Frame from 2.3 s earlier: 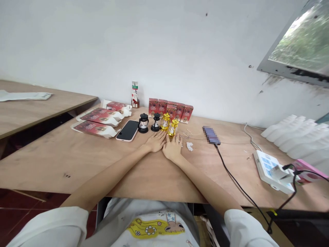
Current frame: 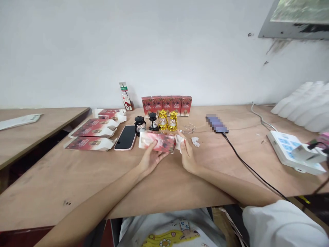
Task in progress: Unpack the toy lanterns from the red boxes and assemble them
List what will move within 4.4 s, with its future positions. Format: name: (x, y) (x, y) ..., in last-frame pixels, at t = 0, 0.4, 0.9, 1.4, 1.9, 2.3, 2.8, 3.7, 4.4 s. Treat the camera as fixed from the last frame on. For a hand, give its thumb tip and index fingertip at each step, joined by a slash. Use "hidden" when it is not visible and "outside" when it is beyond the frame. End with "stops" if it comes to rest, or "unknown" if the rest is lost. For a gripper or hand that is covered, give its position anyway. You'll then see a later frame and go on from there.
red lantern box: (158, 142) (150, 138) (155, 141) (157, 142) (127, 128) (140, 130) (156, 142) (154, 144) (149, 141)
red toy lantern: hidden hidden hidden hidden (168, 139) (177, 148) (174, 152) stops
left hand: (157, 140)/(163, 138) (148, 135)/(157, 135) (156, 139)/(158, 137) (158, 142)/(159, 137) (131, 127)/(129, 125) (150, 137)/(136, 125) (158, 148)/(154, 133) (156, 147)/(155, 136) (156, 145)/(149, 132)
right hand: (181, 143)/(178, 131) (173, 147)/(167, 140) (171, 147)/(168, 147) (173, 146)/(173, 148) (186, 136)/(187, 140) (187, 134)/(187, 135) (176, 159)/(176, 155) (169, 162)/(174, 152) (172, 163)/(167, 152)

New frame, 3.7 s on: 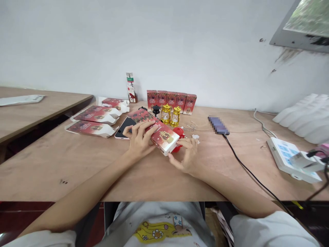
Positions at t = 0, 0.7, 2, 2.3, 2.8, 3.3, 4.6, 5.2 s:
red lantern box: (157, 132) (152, 128) (143, 132) (96, 151) (80, 142) (78, 138) stops
red toy lantern: (178, 137) (178, 137) (178, 137) (178, 137) (178, 137) (172, 140) (165, 134) (166, 139)
thin wire lantern handle: hidden hidden hidden (175, 142) (175, 142) (171, 142) (172, 136) (180, 138)
left hand: (157, 139)/(157, 127) (157, 136)/(152, 121) (144, 132)/(149, 128) (92, 148)/(103, 140) (81, 154)/(74, 130) (140, 162)/(145, 142) (169, 145)/(162, 132) (163, 134)/(162, 135)
right hand: (169, 153)/(176, 143) (172, 155)/(169, 142) (173, 154)/(162, 164) (175, 151)/(170, 149) (175, 148)/(179, 137) (168, 148)/(173, 133) (176, 143)/(175, 144) (181, 132)/(181, 139)

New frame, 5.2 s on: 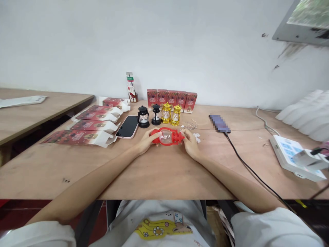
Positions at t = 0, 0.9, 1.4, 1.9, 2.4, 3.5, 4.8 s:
red toy lantern: (166, 137) (168, 138) (162, 130) (160, 126) (159, 125) (159, 133) (166, 143)
thin wire lantern handle: (180, 137) (183, 136) (191, 124) (197, 125) hidden hidden hidden
small white battery cover: hidden hidden hidden hidden hidden (161, 133) (169, 143)
left hand: (163, 133)/(162, 134) (165, 136)/(164, 134) (159, 127)/(160, 128) (155, 127)/(155, 125) (155, 126)/(154, 125) (162, 138)/(160, 127) (167, 145)/(171, 136)
right hand: (181, 131)/(181, 138) (182, 131)/(182, 136) (194, 122)/(191, 126) (201, 123)/(199, 124) (194, 129)/(192, 127) (192, 127)/(189, 129) (171, 144)/(171, 143)

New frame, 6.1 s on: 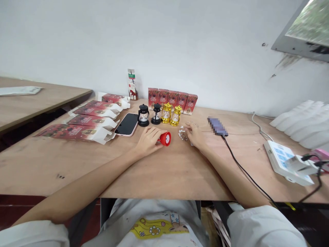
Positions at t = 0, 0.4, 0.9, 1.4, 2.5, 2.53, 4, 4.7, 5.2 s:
left hand: (163, 141)/(166, 132) (163, 142)/(167, 132) (164, 143)/(168, 133) (165, 144)/(169, 134) (160, 138)/(162, 127) (161, 138)/(162, 128) (165, 147)/(172, 132) (164, 147)/(171, 132) (165, 144)/(168, 129)
right hand: (186, 128)/(184, 125) (172, 141)/(169, 140) (170, 144)/(167, 144) (170, 145)/(168, 148) (193, 137)/(190, 137) (192, 136)/(189, 136) (173, 144)/(170, 146) (173, 143)/(169, 144) (176, 137)/(176, 138)

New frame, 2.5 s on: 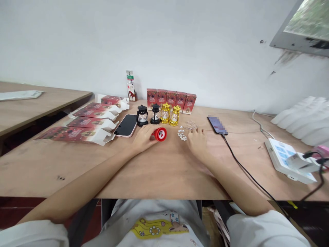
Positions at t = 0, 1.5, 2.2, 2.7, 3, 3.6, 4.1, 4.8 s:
red toy lantern: (159, 134) (164, 143) (163, 143) (162, 138) (160, 134) (159, 136) (153, 127) (148, 125)
left hand: (160, 138)/(161, 128) (164, 147)/(170, 132) (163, 147)/(170, 132) (164, 145)/(167, 129) (161, 139)/(162, 125) (163, 139)/(170, 135) (155, 131)/(164, 130) (160, 144)/(163, 142)
right hand: (191, 136)/(188, 136) (172, 144)/(169, 146) (171, 143)/(168, 144) (175, 137)/(175, 138) (173, 140)/(171, 140) (173, 136)/(167, 138) (172, 142)/(169, 143) (164, 151)/(170, 153)

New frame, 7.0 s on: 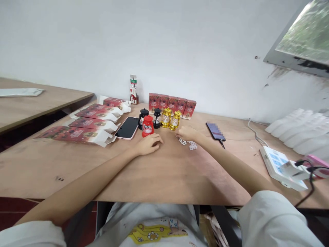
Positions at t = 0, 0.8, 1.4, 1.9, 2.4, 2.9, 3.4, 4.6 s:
red lantern box: (189, 110) (189, 110) (190, 109) (202, 105) (167, 140) (162, 136) (161, 136) (158, 129)
left hand: (158, 145)/(163, 145) (155, 133)/(156, 133) (154, 138)/(156, 137) (159, 142)/(161, 137) (160, 138)/(162, 133) (153, 128)/(158, 131) (152, 127)/(156, 130) (151, 125)/(156, 126)
right hand: (178, 135)/(178, 137) (187, 114)/(182, 113) (188, 113)/(193, 101) (199, 105)/(212, 100) (179, 137)/(177, 136) (189, 137)/(181, 135) (179, 141)/(179, 141) (200, 127)/(198, 127)

